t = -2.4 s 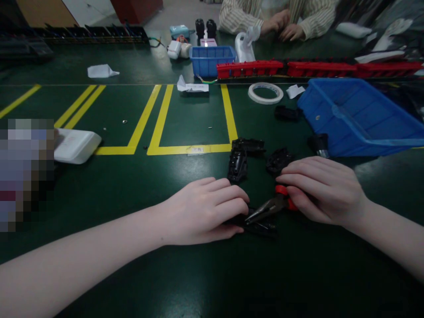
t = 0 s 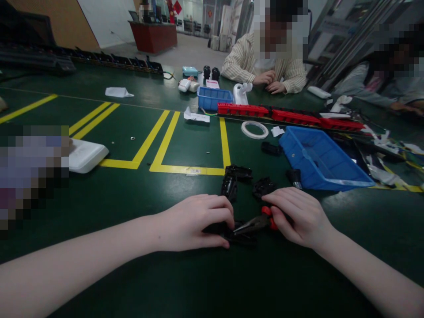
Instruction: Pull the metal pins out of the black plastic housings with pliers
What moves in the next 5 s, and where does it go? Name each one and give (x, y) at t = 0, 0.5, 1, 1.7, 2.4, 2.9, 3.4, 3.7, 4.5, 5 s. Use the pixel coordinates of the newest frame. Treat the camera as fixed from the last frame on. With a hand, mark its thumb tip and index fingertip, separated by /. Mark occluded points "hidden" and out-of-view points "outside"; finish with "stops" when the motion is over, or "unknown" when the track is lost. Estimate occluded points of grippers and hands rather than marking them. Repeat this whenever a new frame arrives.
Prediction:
left hand: (226, 250)/(232, 232) (227, 251)/(231, 234) (227, 247)/(233, 231) (227, 254)/(237, 227) (227, 260)/(236, 228) (226, 260)/(234, 231) (228, 258)/(236, 231) (228, 258)/(236, 233) (229, 261)/(235, 233) (229, 263)/(234, 234)
right hand: (272, 207)/(263, 201) (270, 210)/(265, 211) (270, 207)/(265, 206) (269, 209)/(264, 210) (268, 213)/(262, 212) (273, 205)/(266, 206) (270, 210)/(265, 210) stops

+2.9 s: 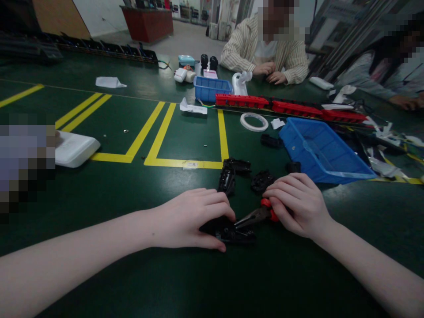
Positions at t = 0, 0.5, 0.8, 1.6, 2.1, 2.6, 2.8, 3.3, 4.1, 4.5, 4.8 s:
red-handled needle-nose pliers: (266, 211) (264, 215) (265, 217) (265, 214) (264, 216) (263, 215) (262, 219) stops
left hand: (223, 254)/(232, 224) (225, 252)/(234, 225) (225, 252)/(234, 227) (226, 255)/(232, 226) (227, 257)/(232, 228) (225, 251)/(228, 232) stops
right hand: (272, 198)/(265, 199) (269, 203)/(263, 204) (270, 203)/(264, 205) (269, 202)/(263, 200) (268, 203)/(262, 203) (267, 202)/(262, 203) (266, 207)/(261, 206) stops

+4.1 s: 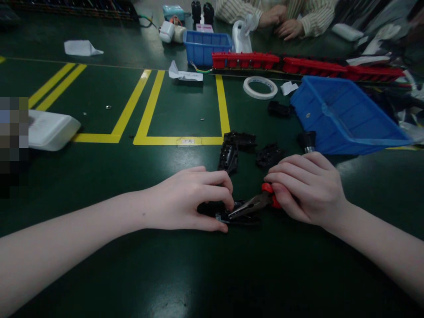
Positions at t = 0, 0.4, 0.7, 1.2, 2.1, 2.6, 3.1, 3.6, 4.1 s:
black plastic housing: (237, 215) (238, 214) (239, 212) (238, 212) (238, 212) (239, 213) (238, 212) (238, 210) (232, 207)
black plastic housing: (270, 156) (270, 156) (270, 156) (270, 156) (270, 156) (270, 156) (270, 156) (270, 156) (275, 148)
left hand: (227, 230)/(229, 212) (226, 229)/(229, 213) (227, 229)/(231, 211) (225, 226)/(230, 211) (226, 228)/(240, 198) (228, 228)/(245, 199) (228, 227)/(235, 211) (231, 226)/(245, 191) (235, 229)/(241, 194)

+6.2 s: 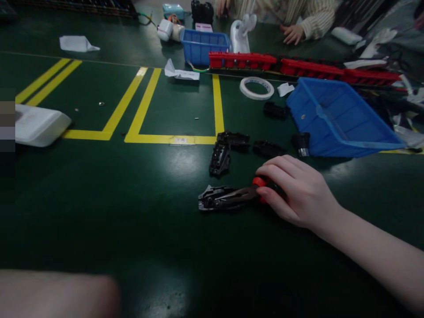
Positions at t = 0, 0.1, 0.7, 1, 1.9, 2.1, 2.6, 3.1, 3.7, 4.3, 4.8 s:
black plastic housing: (221, 199) (221, 199) (223, 203) (223, 205) (225, 209) (223, 206) (222, 215) (222, 218) (225, 219) (226, 217) (225, 214)
right hand: (257, 187)/(258, 180) (261, 184)/(260, 177) (261, 184)/(260, 180) (258, 183)/(257, 179) (263, 178)/(259, 179) (263, 179)/(257, 181) (262, 184)/(254, 185) (262, 183)/(254, 185) (261, 185)/(253, 187) (263, 184)/(255, 184) (265, 183)/(256, 183)

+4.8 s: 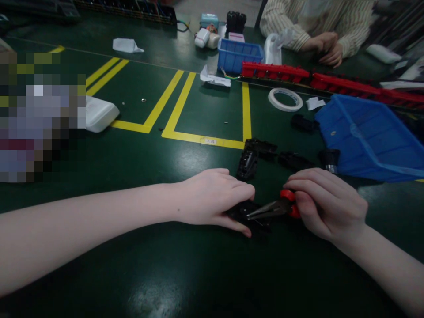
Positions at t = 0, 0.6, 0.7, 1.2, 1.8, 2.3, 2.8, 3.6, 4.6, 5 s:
red-handled needle-nose pliers: (288, 204) (289, 203) (289, 203) (289, 203) (284, 207) (284, 207) (283, 208) (293, 204) (289, 193) (288, 191)
black plastic housing: (250, 216) (250, 216) (250, 217) (251, 217) (248, 222) (247, 221) (248, 220) (247, 219) (242, 241) (242, 239)
small metal pin: hidden hidden hidden hidden hidden hidden hidden (251, 218) (249, 240) (249, 238)
left hand: (250, 240)/(244, 208) (250, 238)/(243, 208) (248, 239)/(243, 207) (250, 239)/(249, 208) (249, 245)/(248, 211) (249, 245)/(244, 214) (256, 248)/(237, 217) (255, 248)/(239, 216) (244, 262)/(235, 230) (244, 263)/(229, 229)
right hand: (293, 193)/(284, 192) (295, 193)/(285, 191) (296, 192)/(286, 190) (297, 192)/(286, 192) (291, 195)/(282, 194) (289, 196)/(282, 195) (291, 198)/(281, 196) (301, 191)/(289, 190) (285, 231)/(273, 228) (286, 203)/(286, 171)

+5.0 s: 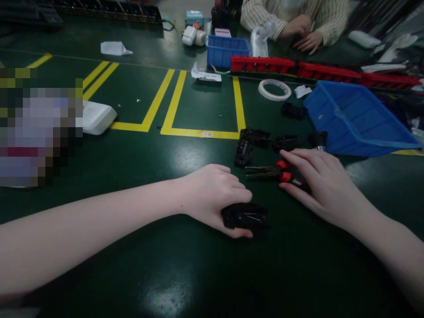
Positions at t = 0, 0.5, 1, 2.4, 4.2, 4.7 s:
red-handled needle-nose pliers: (284, 172) (330, 218) (304, 213) (307, 191) (309, 188) (309, 188)
black plastic housing: (245, 217) (247, 212) (247, 212) (252, 207) (244, 206) (244, 209)
small metal pin: (251, 216) hidden hidden (264, 199) hidden hidden
left hand: (249, 237)/(233, 211) (252, 230)/(235, 207) (249, 228)/(236, 206) (259, 198)/(259, 204) unknown
right hand: (282, 184)/(280, 155) (331, 231)/(333, 193) (314, 223)/(304, 193) (306, 201)/(307, 173) (259, 212)/(249, 209) (258, 213)/(249, 210)

